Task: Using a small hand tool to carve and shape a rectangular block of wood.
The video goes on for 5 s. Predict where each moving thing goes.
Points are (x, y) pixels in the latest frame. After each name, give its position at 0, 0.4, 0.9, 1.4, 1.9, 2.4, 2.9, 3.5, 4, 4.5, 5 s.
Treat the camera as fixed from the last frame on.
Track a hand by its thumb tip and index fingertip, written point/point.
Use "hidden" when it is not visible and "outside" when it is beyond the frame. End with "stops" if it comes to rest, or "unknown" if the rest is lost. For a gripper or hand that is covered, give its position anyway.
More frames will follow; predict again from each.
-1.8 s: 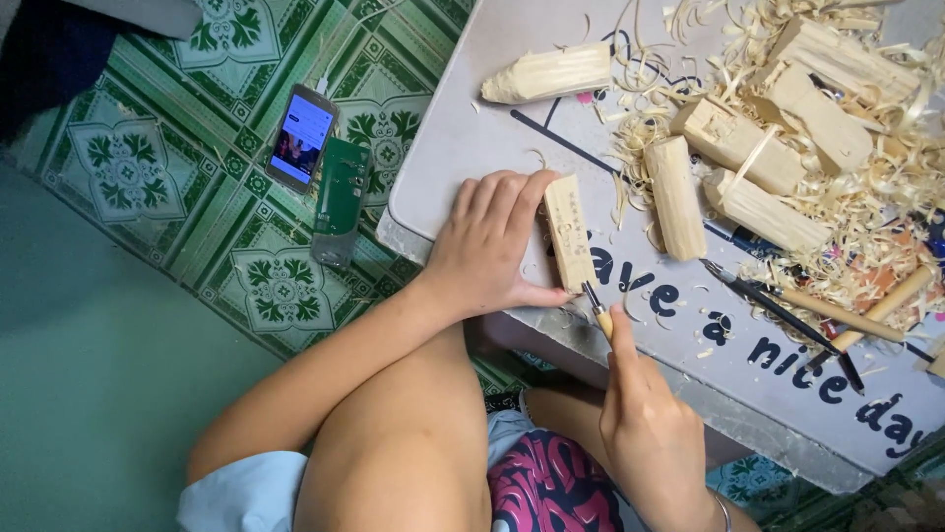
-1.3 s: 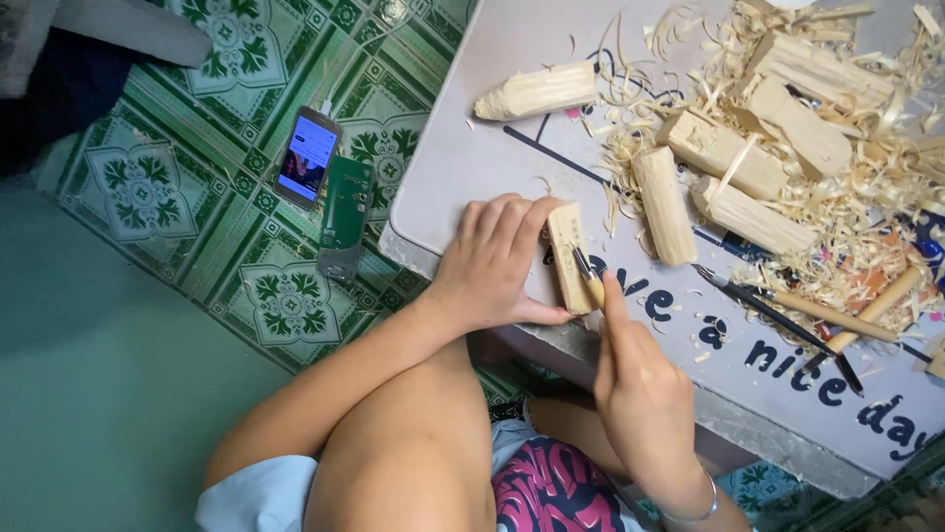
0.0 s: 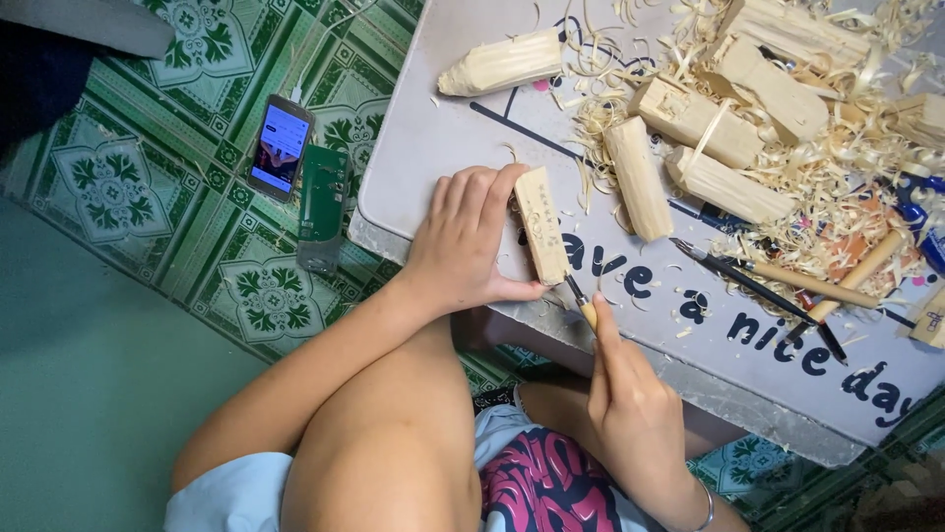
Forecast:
small carving gouge with wooden handle: (589, 313) (649, 314) (587, 314) (584, 313) (579, 313) (572, 292) (583, 310) (583, 313) (578, 306) (573, 266) (597, 306)
left hand: (552, 290)/(518, 167) (552, 306)/(529, 182) (562, 295)/(528, 174) (561, 291)/(526, 170) (557, 293)/(525, 170) (559, 288)/(525, 167) (558, 301)/(529, 175) (555, 297)/(528, 174) (556, 290)/(521, 167) (560, 308)/(531, 182) (567, 301)/(533, 172)
right hand: (599, 353)/(599, 299) (653, 354)/(661, 298) (606, 355)/(596, 307) (602, 355)/(593, 307) (600, 358)/(587, 306) (585, 332)/(581, 285) (602, 355)/(590, 304) (602, 356)/(590, 305) (596, 344)/(587, 300) (586, 309)/(584, 260) (612, 342)/(604, 299)

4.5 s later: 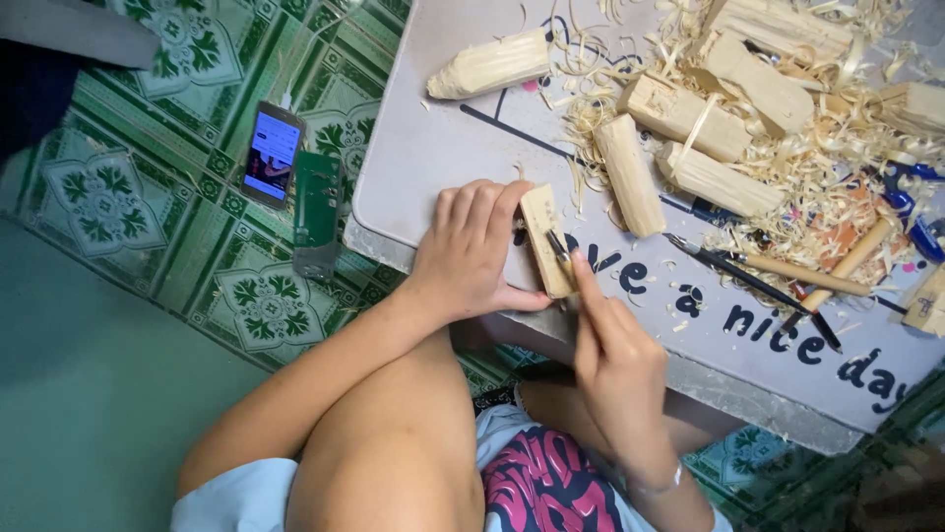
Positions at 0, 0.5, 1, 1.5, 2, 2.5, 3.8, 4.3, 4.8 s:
small carving gouge with wooden handle: (567, 266) (592, 304) (591, 312) (588, 306) (583, 293) (623, 279) (569, 279) (575, 311) (573, 308)
right hand: (582, 308)/(578, 260) (609, 339)/(599, 298) (614, 353)/(600, 304) (608, 345)/(596, 300) (606, 330)/(593, 285) (634, 315)/(632, 270) (587, 313)/(579, 273) (597, 346)/(582, 304) (597, 342)/(582, 299)

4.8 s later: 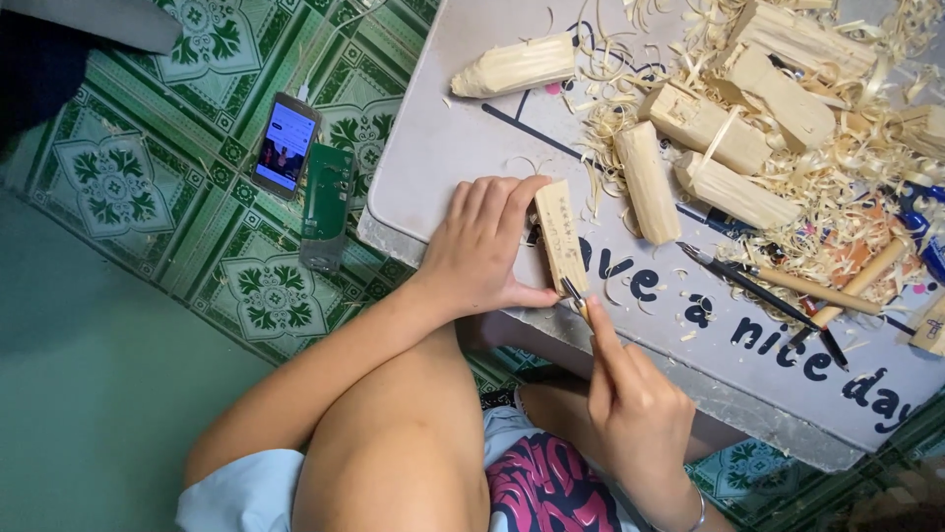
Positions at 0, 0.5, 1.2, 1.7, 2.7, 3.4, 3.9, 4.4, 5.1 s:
rectangular wood block with printed characters: (561, 238) (563, 242) (557, 234) (551, 206) (547, 192) (554, 192) (547, 208) (523, 189) (528, 236)
small carving gouge with wooden handle: (585, 312) (586, 310) (585, 303) (589, 265) (591, 256) (607, 243) (617, 248) (617, 255) (614, 272)
left hand: (562, 300)/(542, 179) (566, 306)/(542, 184) (560, 297)/(537, 176) (562, 261)/(512, 150) (566, 250)/(509, 138) (554, 258)/(516, 133) (509, 282)/(552, 145) (483, 212)/(508, 168) (510, 253)/(510, 206)
right hand: (607, 347)/(595, 303) (608, 344)/(597, 303) (608, 339)/(595, 295) (618, 306)/(599, 254) (609, 281)/(602, 253) (611, 262)/(613, 235) (623, 263)/(622, 230) (623, 269)/(625, 243) (638, 281)/(615, 257)

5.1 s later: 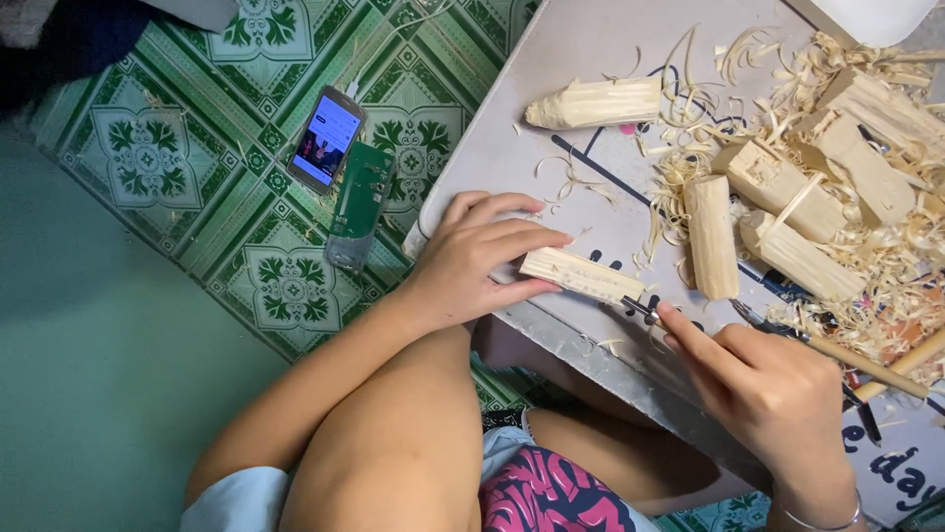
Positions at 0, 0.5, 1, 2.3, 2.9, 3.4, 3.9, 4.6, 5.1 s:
rectangular wood block with printed characters: (583, 276) (581, 274) (581, 276) (601, 250) (614, 249) stops
small carving gouge with wooden handle: (661, 321) (659, 316) (652, 314) (656, 323) (651, 340) (647, 337) stops
left hand: (557, 288)/(565, 241) (545, 282)/(555, 242) (544, 282)/(555, 242) (545, 210)/(571, 162) (632, 319)/(601, 179) (622, 312)/(613, 172) (618, 309)/(608, 181) stops
right hand: (686, 333)/(666, 307) (684, 330)/(663, 302) (670, 325)/(654, 302) (671, 345)/(660, 310) (663, 363)/(658, 331) (660, 366)/(654, 330) (662, 360)/(653, 327) (671, 366)/(657, 327) (671, 365)/(654, 326)

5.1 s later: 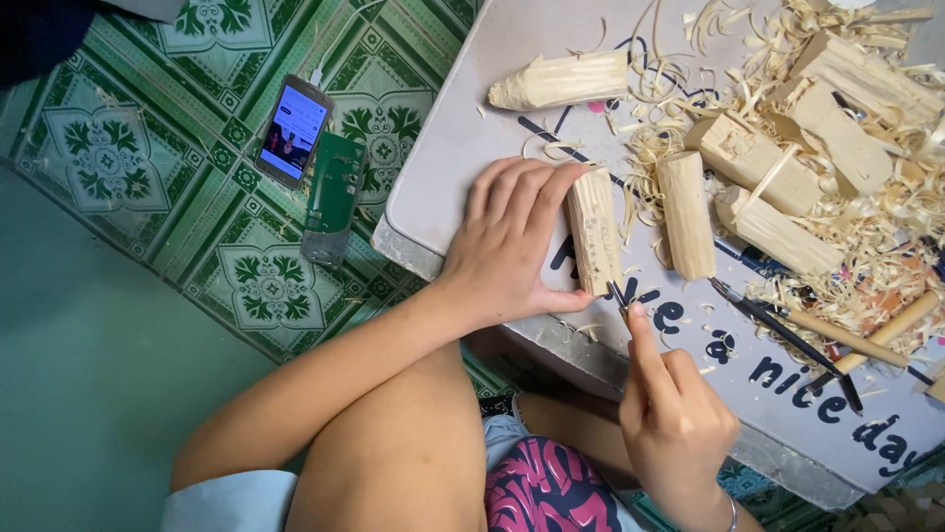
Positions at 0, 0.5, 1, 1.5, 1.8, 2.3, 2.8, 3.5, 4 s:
rectangular wood block with printed characters: (594, 231) (593, 230) (591, 228) (592, 225) (589, 224) (588, 223) (592, 227) (597, 256) (590, 234)
small carving gouge with wooden handle: (628, 318) (621, 307) (617, 292) (617, 284) (616, 278) (614, 272) (672, 274) (737, 260) (647, 319)
left hand: (593, 299)/(578, 169) (591, 295)/(575, 164) (591, 291)/(571, 162) (598, 288)/(569, 162) (584, 283)/(570, 158) (581, 285)/(567, 160) (579, 284)/(570, 161) (591, 321)/(587, 192) (600, 297)/(577, 169)
right hand: (653, 350)/(635, 312) (643, 339)/(629, 303) (638, 322)/(625, 287) (637, 312)/(627, 280) (627, 307)/(626, 274) (619, 295)/(626, 264) (636, 283)/(698, 232) (702, 240)/(711, 227) (647, 333)/(651, 316)

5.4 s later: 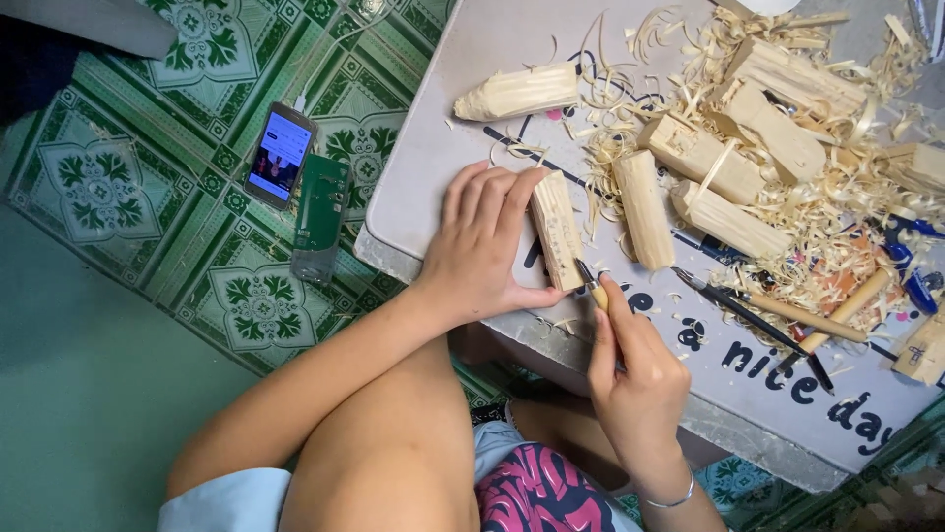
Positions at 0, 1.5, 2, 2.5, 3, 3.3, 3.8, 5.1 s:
rectangular wood block with printed characters: (557, 232) (562, 248) (562, 247) (568, 265) stops
small carving gouge with wooden handle: (598, 296) (599, 321) (593, 305) (583, 284) (605, 331) (607, 340) (602, 338) (603, 330)
left hand: (569, 291)/(539, 171) (574, 310)/(547, 189) (569, 311)/(547, 186) (554, 316)/(564, 201) (586, 320)/(554, 198) stops
right hand: (606, 315)/(606, 280) (605, 343)/(603, 307) (597, 322)/(600, 288) (584, 300)/(590, 264) (615, 349)/(613, 312) (617, 358)/(612, 324) (609, 356)/(607, 324) (612, 347)/(610, 313)

